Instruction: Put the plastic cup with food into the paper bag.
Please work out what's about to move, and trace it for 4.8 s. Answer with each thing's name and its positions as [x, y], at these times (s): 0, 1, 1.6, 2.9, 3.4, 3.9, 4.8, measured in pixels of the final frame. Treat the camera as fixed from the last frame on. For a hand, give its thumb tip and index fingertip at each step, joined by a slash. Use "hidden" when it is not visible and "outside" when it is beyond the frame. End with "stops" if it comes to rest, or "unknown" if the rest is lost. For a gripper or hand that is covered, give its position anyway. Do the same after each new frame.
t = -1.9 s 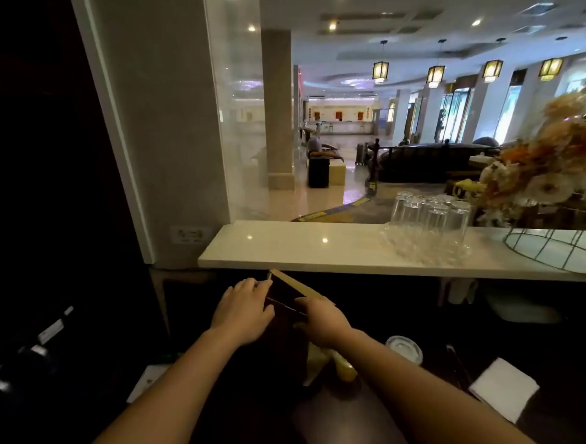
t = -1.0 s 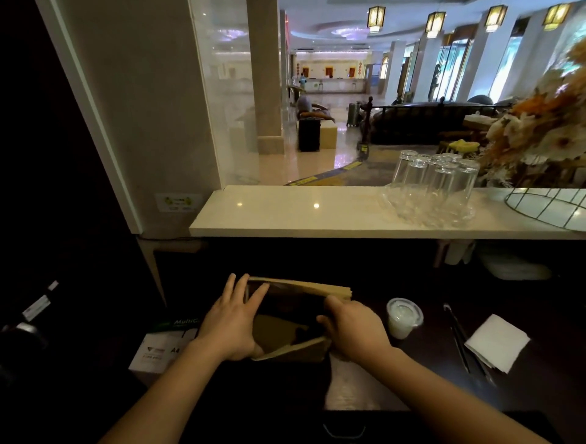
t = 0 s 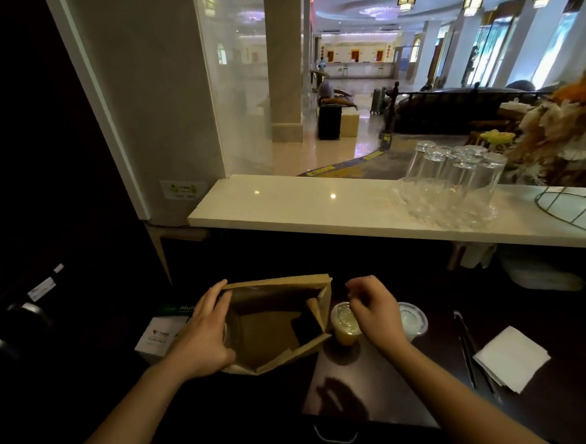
brown paper bag: [275, 328] [275, 320] [268, 326] [273, 312] [270, 315] [276, 317] [278, 314]
plastic cup with yellow food: [346, 323] [360, 294] [260, 320] [249, 319] [250, 312] stops
plastic cup with white food: [411, 321] [411, 321] [411, 321] [411, 321] [411, 321] [397, 321] [364, 277]
left hand: [237, 346]/[232, 284] [256, 345]/[238, 280] [252, 345]/[233, 283] [250, 340]/[234, 268] [250, 341]/[234, 271] [259, 338]/[235, 271] [262, 337]/[238, 270]
right hand: [350, 300]/[345, 282] [353, 313]/[360, 270] [262, 346]/[250, 289] [255, 336]/[252, 302] [292, 299]/[288, 288] [382, 334]/[400, 296] [360, 296]/[364, 246]

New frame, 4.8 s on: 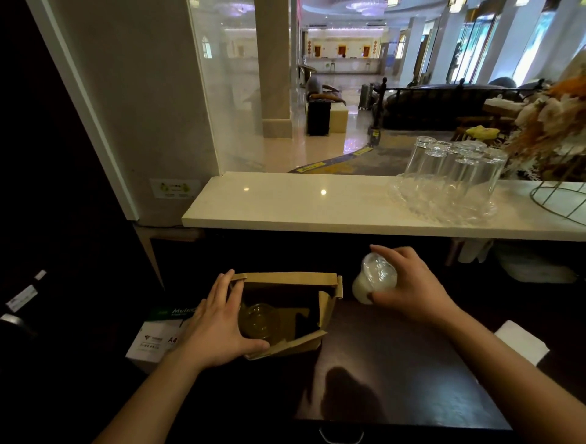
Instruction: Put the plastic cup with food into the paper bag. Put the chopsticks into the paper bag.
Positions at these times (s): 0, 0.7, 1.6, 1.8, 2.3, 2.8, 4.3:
brown paper bag: [284, 319] [289, 316] [291, 311] [293, 312] [295, 313] [290, 315] [291, 315]
plastic cup with white food: [375, 278] [294, 315] [292, 317] [292, 318] [293, 318] [300, 319] [300, 319]
black wrapped chopsticks: [455, 339] [455, 339] [455, 339] [455, 339] [455, 339] [455, 339] [472, 346]
left hand: [269, 344]/[239, 274] [278, 343]/[247, 271] [283, 342]/[252, 269] [284, 341]/[254, 269] [283, 342]/[255, 270] [283, 338]/[251, 268] [290, 336]/[251, 270]
right hand: [370, 297]/[372, 246] [294, 334]/[292, 285] [289, 314]/[293, 302] [292, 310]/[294, 309] [295, 328]/[291, 302] [295, 304]/[287, 296] [481, 369]/[481, 363]

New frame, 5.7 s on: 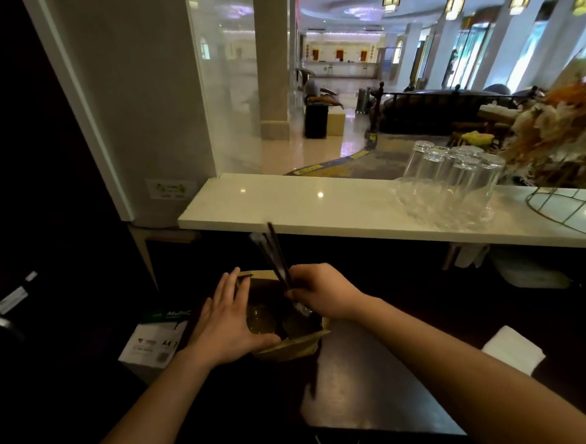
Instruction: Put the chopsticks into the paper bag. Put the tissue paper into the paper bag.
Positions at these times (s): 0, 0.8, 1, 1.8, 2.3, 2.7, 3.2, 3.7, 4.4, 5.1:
black wrapped chopsticks: [282, 273] [269, 316] [270, 318] [273, 321] [273, 321] [273, 321] [273, 321] [273, 321] [273, 321] hidden
white tissue paper: [514, 352] [514, 352] [514, 352] [514, 352] [514, 352] [514, 352] [511, 352] [471, 307] [317, 298] [278, 316]
left hand: [281, 336]/[246, 271] [268, 348]/[242, 272] [269, 348]/[243, 274] [275, 339]/[244, 272] [281, 334]/[243, 269] [280, 337]/[243, 267] [280, 337]/[245, 267] [283, 338]/[247, 268] [278, 342]/[245, 267] [278, 341]/[246, 267]
right hand: [290, 290]/[284, 286] [296, 312]/[292, 305] [294, 315]/[288, 306] [292, 303]/[283, 297] [434, 328]/[433, 321] [507, 368]/[536, 383] [495, 365]/[525, 381] [465, 329]/[471, 324] [336, 289]/[324, 275] [291, 309]/[287, 296]

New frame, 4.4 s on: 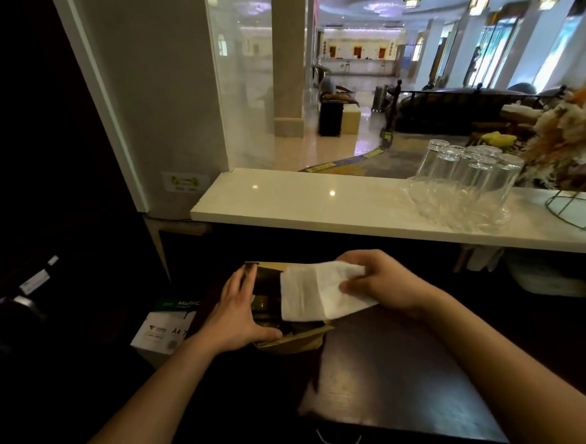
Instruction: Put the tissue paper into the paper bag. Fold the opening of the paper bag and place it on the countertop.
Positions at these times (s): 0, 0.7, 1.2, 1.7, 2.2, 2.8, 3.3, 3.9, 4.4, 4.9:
brown paper bag: [288, 316] [294, 309] [296, 307] [289, 307] [286, 309] [286, 302] [283, 301] stops
white tissue paper: [322, 291] [283, 309] [283, 312] [273, 312] [273, 304] [273, 304] hidden hidden hidden hidden
left hand: [282, 334]/[253, 259] [283, 333]/[254, 259] [282, 319]/[257, 257] [256, 281]/[245, 257] [231, 344]/[222, 298] [258, 320]/[245, 283] [247, 283]/[243, 280] [250, 269]/[251, 257] [254, 271]/[253, 254] [254, 261]/[259, 256]
right hand: [342, 284]/[331, 270] [297, 303]/[294, 290] [301, 304]/[304, 299] [296, 300]/[288, 286] [365, 311]/[353, 295] [308, 311]/[318, 300] [325, 301]/[318, 300] [331, 287]/[325, 292] [327, 282]/[324, 280] [328, 283]/[325, 280]

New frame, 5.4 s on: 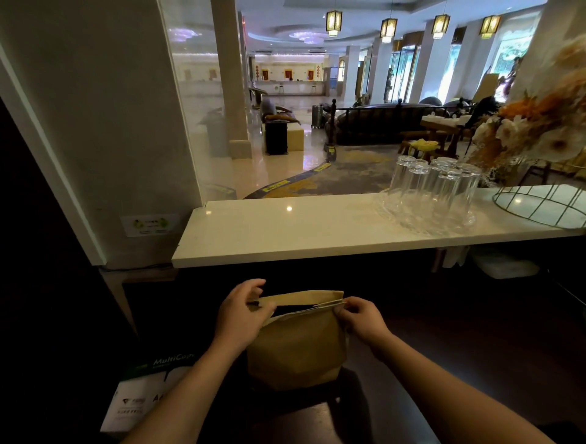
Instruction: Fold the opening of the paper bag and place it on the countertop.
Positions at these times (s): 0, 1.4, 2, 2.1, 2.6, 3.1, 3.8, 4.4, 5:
brown paper bag: [298, 341] [302, 343] [301, 345] [301, 346] [303, 346] [298, 350] [296, 348] [306, 334] [330, 262]
left hand: [272, 299]/[267, 281] [301, 299]/[300, 288] [295, 302]/[294, 300] [296, 301]/[294, 302] [307, 298]/[304, 300] [278, 308]/[282, 306] [257, 312]/[268, 309] [259, 265]/[251, 253] [268, 245]/[261, 230]
right hand: [335, 307]/[332, 308] [330, 309]/[329, 304] [337, 309]/[336, 293] [339, 302]/[336, 299] [321, 302]/[318, 299] [305, 304]/[295, 302] [320, 302]/[310, 295] [309, 300]/[304, 303] [339, 218]/[327, 218]

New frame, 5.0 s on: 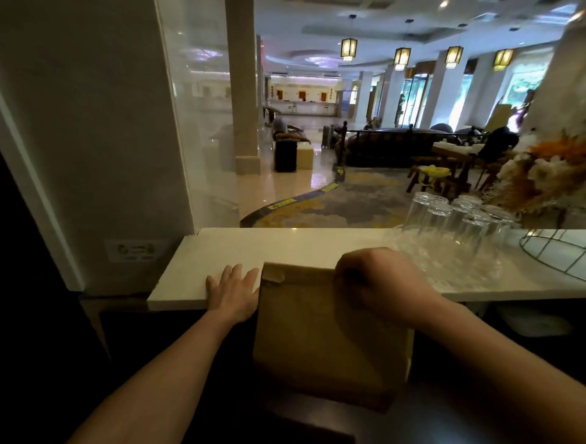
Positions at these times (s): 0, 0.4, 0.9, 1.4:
brown paper bag: [331, 334] [337, 249] [332, 231] [328, 233]
right hand: [345, 277]/[331, 275] [349, 190]/[339, 192] [344, 183]/[338, 182] [337, 184]/[331, 184]

